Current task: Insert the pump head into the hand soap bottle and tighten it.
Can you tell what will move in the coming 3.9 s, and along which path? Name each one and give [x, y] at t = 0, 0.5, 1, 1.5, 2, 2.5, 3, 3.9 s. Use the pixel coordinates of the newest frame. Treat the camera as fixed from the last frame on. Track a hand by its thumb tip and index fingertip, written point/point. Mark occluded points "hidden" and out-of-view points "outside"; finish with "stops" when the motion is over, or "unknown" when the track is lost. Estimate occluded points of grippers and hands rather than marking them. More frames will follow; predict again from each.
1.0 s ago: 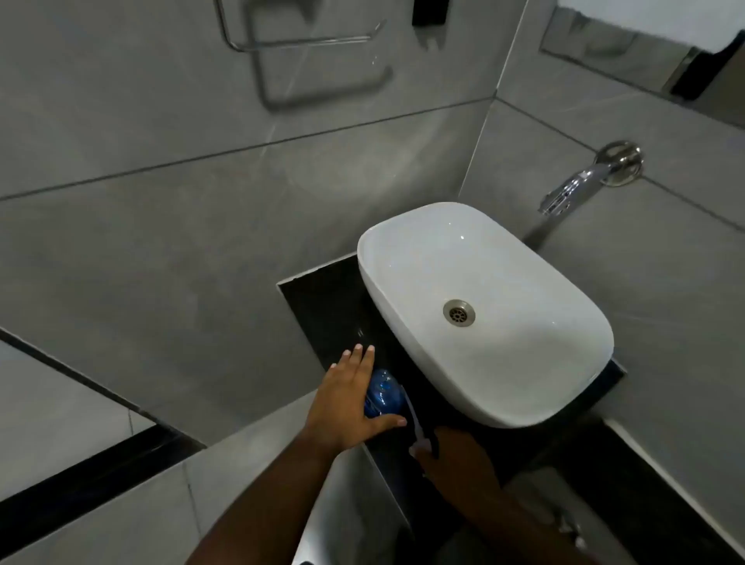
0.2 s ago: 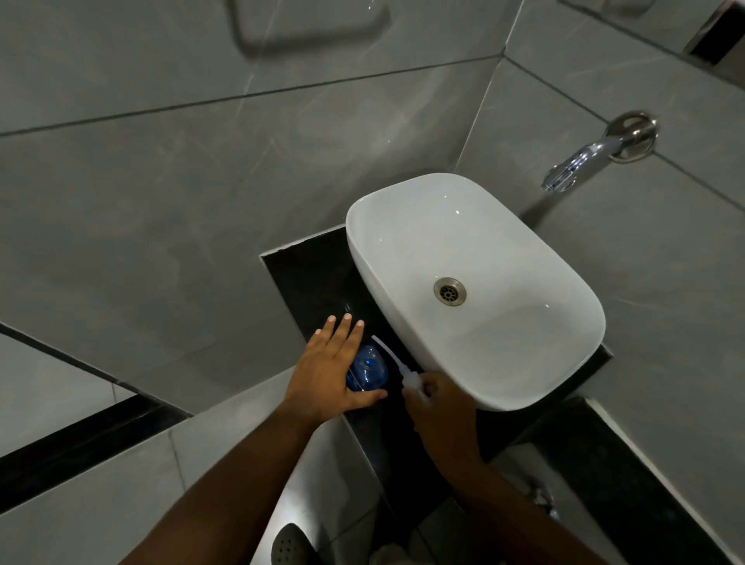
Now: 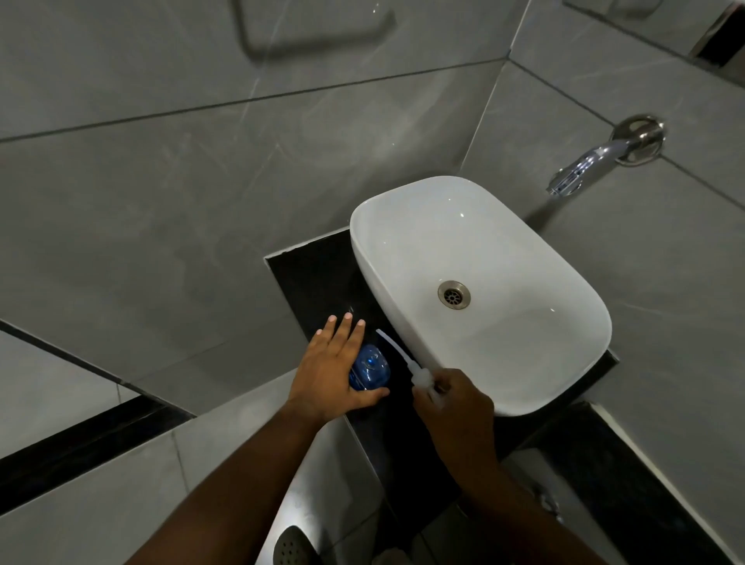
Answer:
white pump head with tube: [421, 377] [433, 354] [373, 346] [369, 347] [371, 345] [371, 344] [371, 344] [365, 339]
left hand: [386, 389]/[360, 320] [384, 384]/[358, 314] [386, 381]/[357, 313] [386, 382]/[356, 313] [386, 382]/[356, 313] [386, 381]/[357, 312] [386, 380]/[358, 312] [376, 378]/[355, 308]
right hand: [415, 386]/[424, 385] [431, 361]/[440, 346] [365, 363]/[370, 344] [363, 363]/[378, 351] [363, 362]/[374, 347] [358, 357]/[378, 356] [364, 365]/[369, 347] [356, 356]/[367, 340]

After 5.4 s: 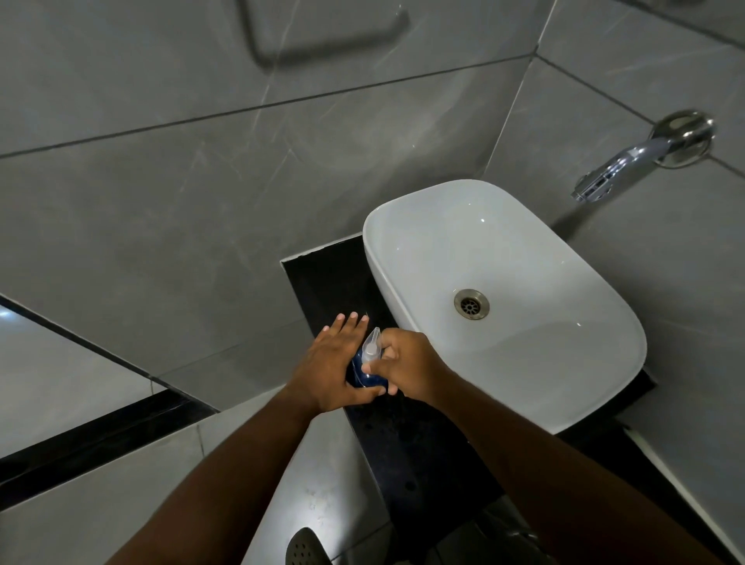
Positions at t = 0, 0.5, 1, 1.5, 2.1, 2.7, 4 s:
blue hand soap bottle: [365, 370] [365, 371] [362, 369] [363, 368] [368, 368] [367, 370] [298, 256]
white pump head with tube: [371, 347] [371, 346] [371, 347] [373, 344] [372, 341] [370, 353] [298, 234]
left hand: [384, 388]/[364, 316] [383, 387]/[364, 316] [382, 386]/[370, 316] [383, 387]/[370, 316] [387, 386]/[370, 316] [386, 387]/[353, 317] [315, 263]/[297, 240]
right hand: [364, 364]/[369, 354] [365, 362]/[368, 349] [357, 358]/[366, 345] [358, 358]/[366, 357] [365, 344]/[373, 337] [374, 359]/[379, 323] [306, 248]/[309, 251]

